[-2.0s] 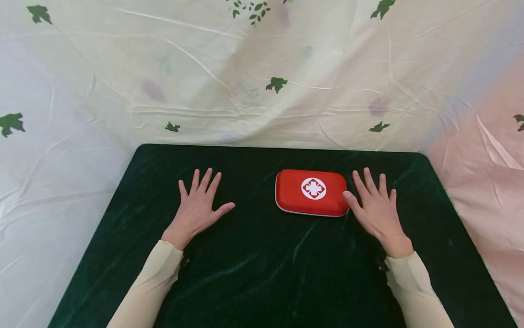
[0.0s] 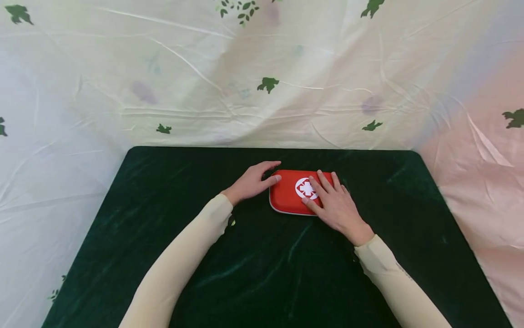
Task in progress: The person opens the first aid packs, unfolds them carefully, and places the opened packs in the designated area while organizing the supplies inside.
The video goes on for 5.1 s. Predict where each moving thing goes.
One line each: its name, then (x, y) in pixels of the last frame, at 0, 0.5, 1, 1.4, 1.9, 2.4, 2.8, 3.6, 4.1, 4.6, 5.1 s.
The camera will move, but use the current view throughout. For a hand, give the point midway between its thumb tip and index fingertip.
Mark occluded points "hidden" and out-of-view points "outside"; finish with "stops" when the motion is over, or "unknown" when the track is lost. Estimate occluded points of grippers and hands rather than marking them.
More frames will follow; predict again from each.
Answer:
left hand: (281, 170) (283, 166) (281, 163) (276, 172) (273, 172) (271, 172) (269, 174) (268, 177) (267, 179) (267, 182) (266, 184)

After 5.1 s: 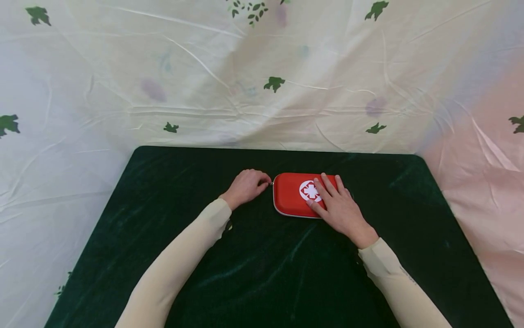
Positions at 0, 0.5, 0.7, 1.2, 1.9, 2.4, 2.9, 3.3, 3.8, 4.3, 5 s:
left hand: (270, 184) (269, 186) (269, 187) (270, 187) (269, 189) (269, 193) (269, 198) (270, 201) (271, 205) (272, 208) (274, 212)

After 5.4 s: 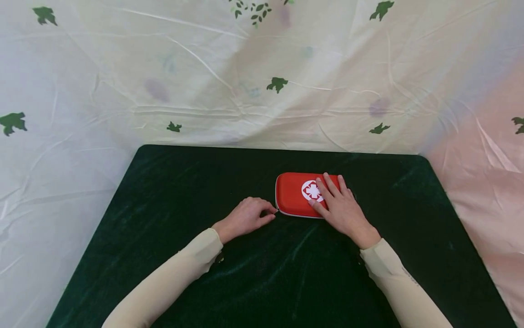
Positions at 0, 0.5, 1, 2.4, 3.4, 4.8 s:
red zippered first aid case: (312, 195) (312, 195) (312, 196) (306, 203) (302, 202) (299, 205)
left hand: (277, 216) (279, 218) (279, 216) (269, 186) (273, 176) (272, 180)

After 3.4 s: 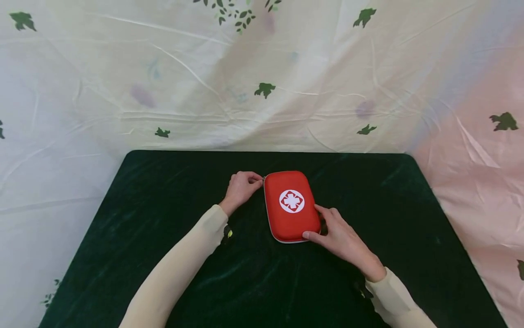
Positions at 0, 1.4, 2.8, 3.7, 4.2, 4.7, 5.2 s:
left hand: (263, 180) (262, 184) (259, 201) (261, 208) (261, 212) (263, 220) (264, 228)
right hand: (310, 218) (283, 205) unknown

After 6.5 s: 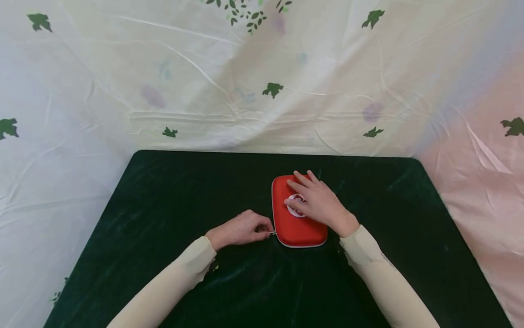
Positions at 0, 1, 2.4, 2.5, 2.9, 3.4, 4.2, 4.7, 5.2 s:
left hand: (273, 236) (274, 224) (265, 187) (265, 187) (266, 186) (266, 187) (263, 188) (259, 191) (256, 193)
right hand: (289, 192) (302, 177) (325, 193) (326, 194) (327, 197) (308, 198) unknown

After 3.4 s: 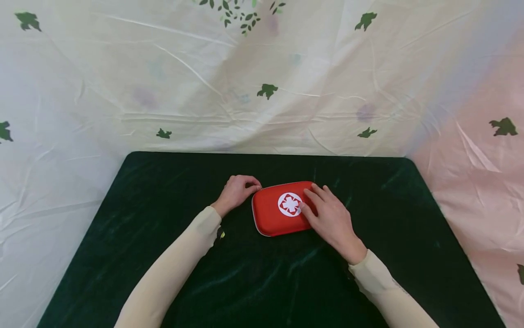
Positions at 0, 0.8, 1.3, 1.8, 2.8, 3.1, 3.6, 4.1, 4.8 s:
left hand: (261, 187) (259, 189) (254, 192) (252, 194) (247, 202) (247, 204) (248, 212) (249, 219) (250, 232)

